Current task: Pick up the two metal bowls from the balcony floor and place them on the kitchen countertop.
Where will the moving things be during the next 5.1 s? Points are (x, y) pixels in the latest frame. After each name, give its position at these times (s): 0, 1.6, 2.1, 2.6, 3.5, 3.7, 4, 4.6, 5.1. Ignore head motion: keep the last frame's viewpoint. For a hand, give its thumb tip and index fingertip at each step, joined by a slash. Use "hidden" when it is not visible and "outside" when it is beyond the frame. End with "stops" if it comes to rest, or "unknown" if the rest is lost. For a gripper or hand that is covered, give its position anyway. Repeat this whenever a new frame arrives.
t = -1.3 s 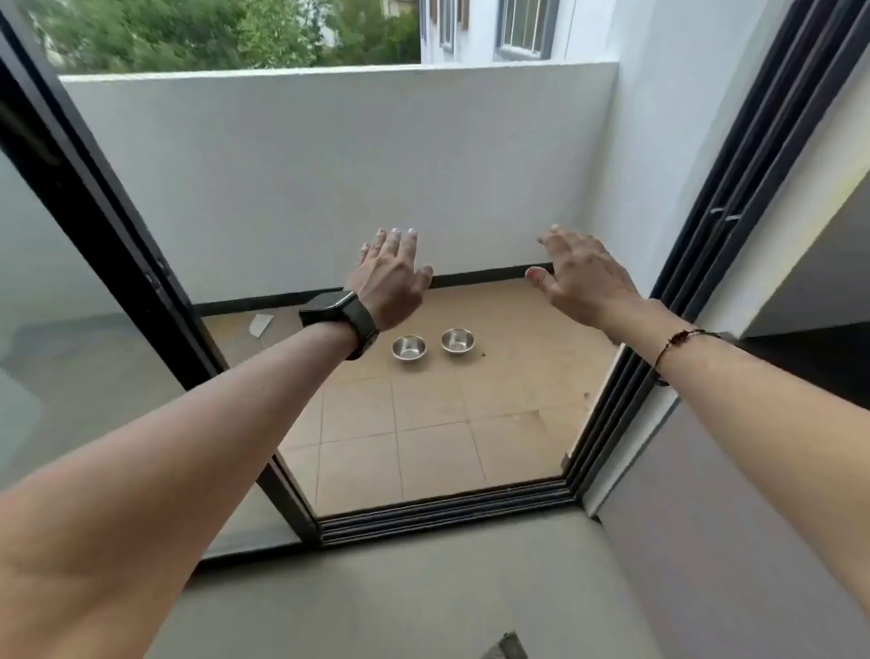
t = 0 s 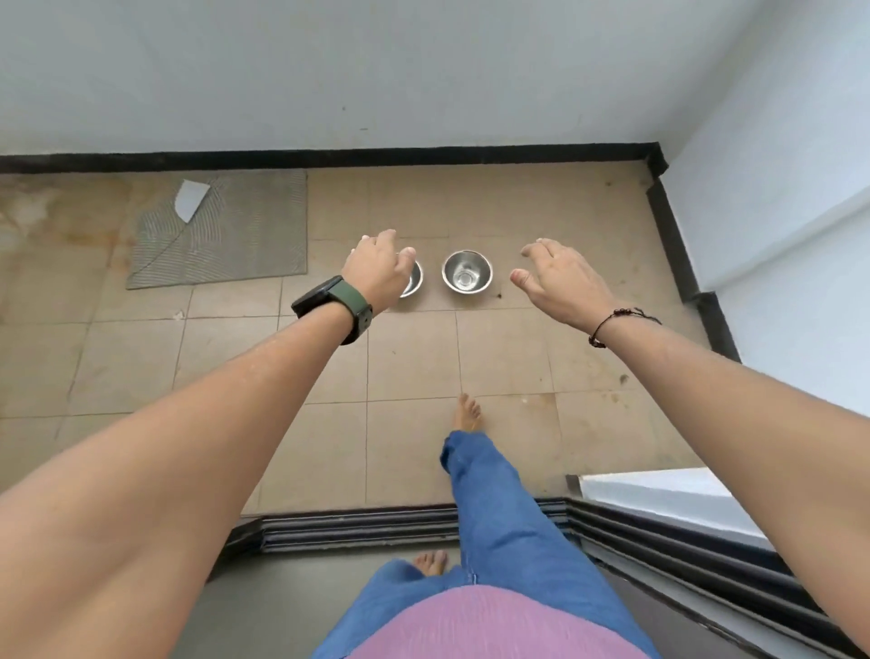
steel bowl: (409, 277) (389, 289) (394, 278) (436, 187) (681, 306) (659, 498) outside hidden hidden
steel bowl: (466, 272) (466, 268) (469, 263) (513, 192) (707, 525) outside outside hidden hidden
left hand: (406, 244)/(390, 237) (422, 331)/(408, 329) (416, 332)/(411, 326) (425, 199)/(423, 199) (618, 281)/(651, 284) (595, 443)/(641, 461) outside outside unknown
right hand: (516, 267)/(529, 253) (476, 278)/(491, 281) (481, 283)/(480, 280) (522, 213)/(526, 213) (615, 564)/(646, 576) outside outside unknown

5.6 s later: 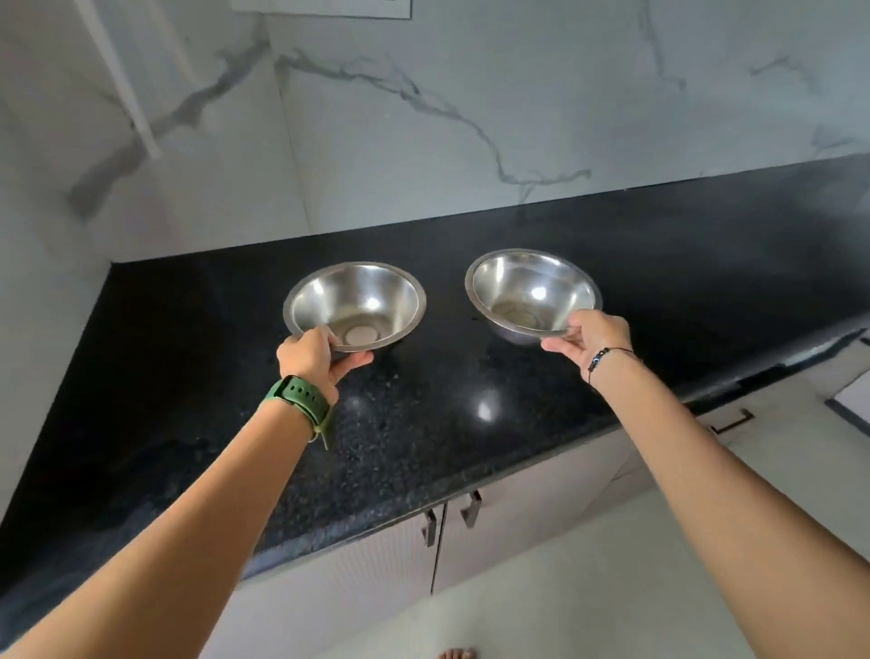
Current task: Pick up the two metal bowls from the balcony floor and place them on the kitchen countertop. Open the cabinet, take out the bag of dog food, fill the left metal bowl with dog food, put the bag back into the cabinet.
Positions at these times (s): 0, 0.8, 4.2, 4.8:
steel bowl: (355, 307) (342, 276) hidden hidden
steel bowl: (533, 295) (488, 262) hidden hidden
left hand: (337, 347)/(329, 333) (336, 309)/(323, 299) unknown
right hand: (565, 330)/(564, 320) (521, 267)/(520, 266) unknown

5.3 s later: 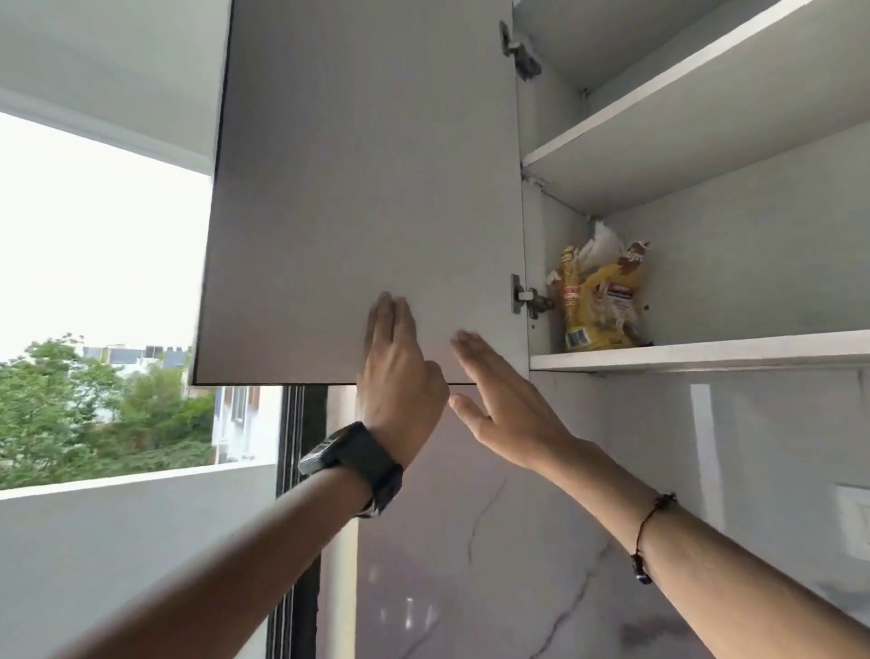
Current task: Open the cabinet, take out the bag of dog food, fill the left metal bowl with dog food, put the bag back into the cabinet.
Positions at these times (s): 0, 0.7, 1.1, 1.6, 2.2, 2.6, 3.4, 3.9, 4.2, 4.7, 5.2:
left hand: (410, 357)/(389, 283) outside outside outside unknown
right hand: (442, 390)/(444, 326) outside outside outside unknown

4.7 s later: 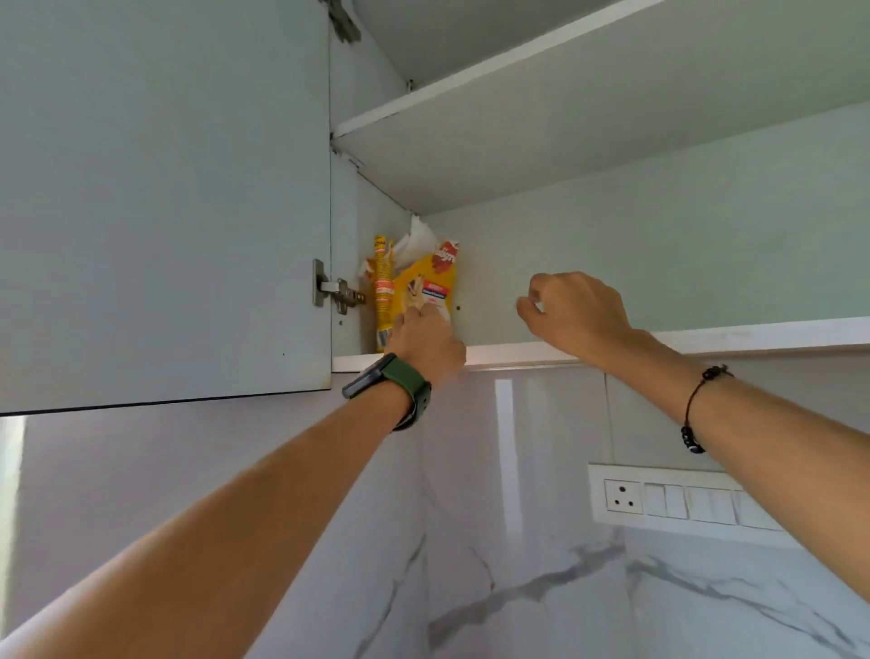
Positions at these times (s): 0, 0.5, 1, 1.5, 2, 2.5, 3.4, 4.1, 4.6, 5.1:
yellow dog food bag: (415, 285) (436, 293) (444, 290) (421, 251) (381, 264) (462, 517) hidden outside outside outside
left hand: (456, 344)/(436, 312) (423, 326)/(404, 320) (395, 307)/(397, 318) (333, 290)/(350, 292) (349, 328)/(346, 308) (410, 502)/(408, 485) outside outside outside outside
right hand: (529, 288)/(542, 294) (476, 287)/(493, 300) (485, 299)/(492, 304) (444, 282)/(466, 286) (443, 274)/(449, 290) (560, 445)/(554, 461) unknown

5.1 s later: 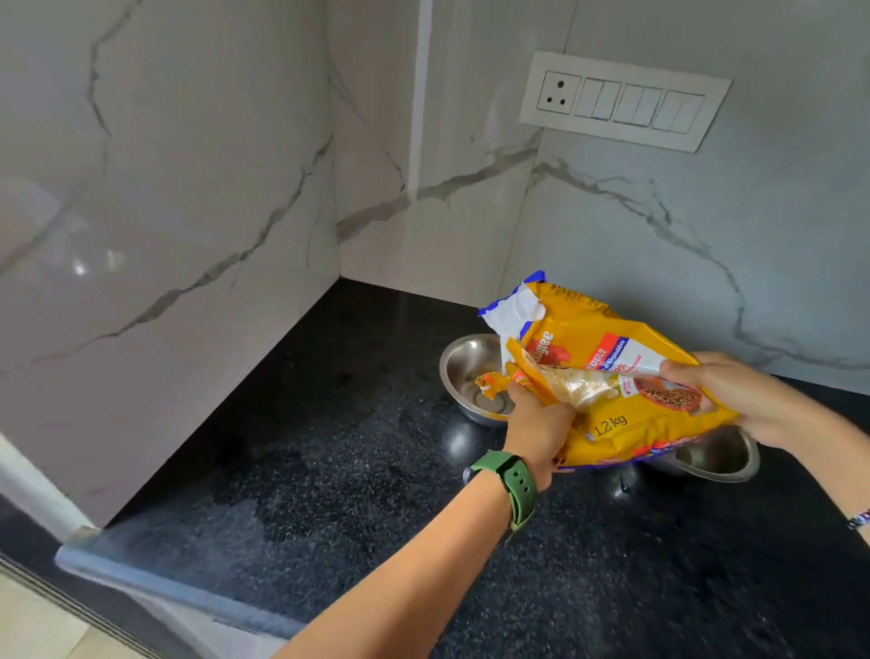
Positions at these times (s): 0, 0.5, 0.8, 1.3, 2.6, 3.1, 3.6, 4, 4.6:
yellow dog food bag: (602, 380) (603, 370) (601, 369) (606, 369) (614, 359) (614, 366) (617, 375) (617, 378) (620, 368)
left hand: (577, 409)/(529, 379) (573, 401)/(539, 377) (575, 397)/(547, 377) (576, 401)/(555, 375) (577, 397)/(547, 358) (582, 401)/(557, 367) (586, 406)/(562, 379) (579, 411)/(565, 391) (589, 400)/(566, 371)
right hand: (654, 367)/(644, 380) (657, 356)/(650, 364) (652, 353)/(641, 362) (656, 356)/(643, 360) (674, 352)/(659, 366) (672, 358)/(659, 369) (672, 364)/(654, 370) (664, 367)/(648, 374) (669, 351)/(659, 367)

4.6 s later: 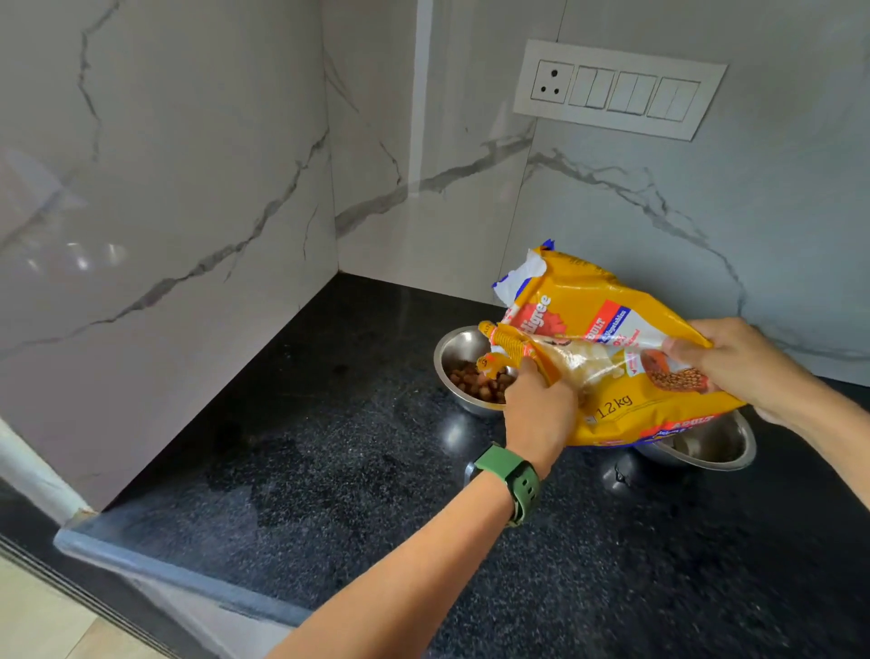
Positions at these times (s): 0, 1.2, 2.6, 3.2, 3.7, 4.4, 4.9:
left hand: (577, 384)/(556, 357) (577, 373)/(563, 360) (577, 381)/(567, 373) (583, 385)/(575, 374) (588, 386)/(578, 372) (583, 379)/(575, 367) (585, 373)/(574, 362)
right hand: (659, 336)/(648, 351) (656, 340)/(653, 362) (661, 349)/(671, 372) (666, 347)/(670, 370) (664, 345)/(673, 369) (654, 335)/(669, 360) (649, 331)/(656, 352)

